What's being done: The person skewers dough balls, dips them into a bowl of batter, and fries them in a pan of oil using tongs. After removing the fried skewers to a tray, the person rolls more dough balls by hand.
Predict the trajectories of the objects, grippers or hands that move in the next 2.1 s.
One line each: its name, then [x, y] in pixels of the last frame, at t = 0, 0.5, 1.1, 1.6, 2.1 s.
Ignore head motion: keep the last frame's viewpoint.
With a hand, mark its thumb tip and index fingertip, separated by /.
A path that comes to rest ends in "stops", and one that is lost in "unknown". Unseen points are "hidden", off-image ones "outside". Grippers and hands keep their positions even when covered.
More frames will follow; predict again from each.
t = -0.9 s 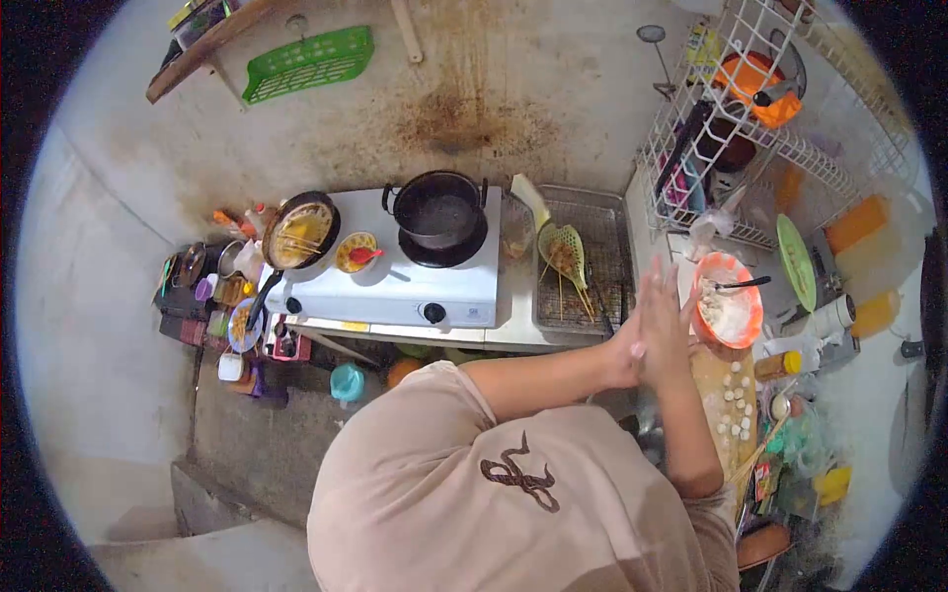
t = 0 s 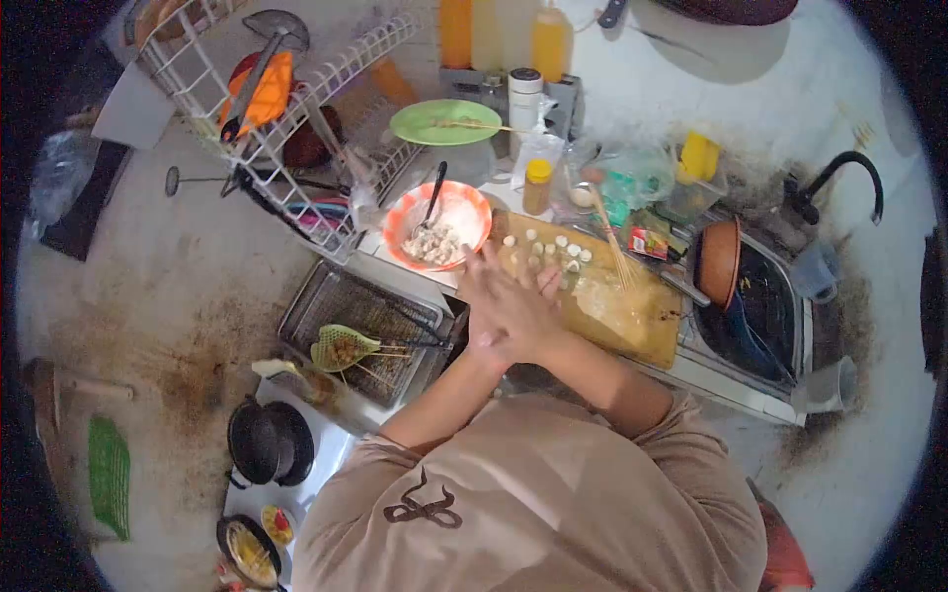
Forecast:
small white dough ball: hidden [540, 310] [542, 303] [562, 314] hidden
left hand: [476, 276]/[537, 259] [506, 261]/[569, 258] [513, 257]/[565, 260] [542, 255]/[593, 251] [537, 281]/[566, 248]
right hand: [477, 335]/[467, 266] [543, 319]/[538, 290] [544, 311]/[549, 270] [538, 323]/[563, 248] [532, 312]/[542, 249]

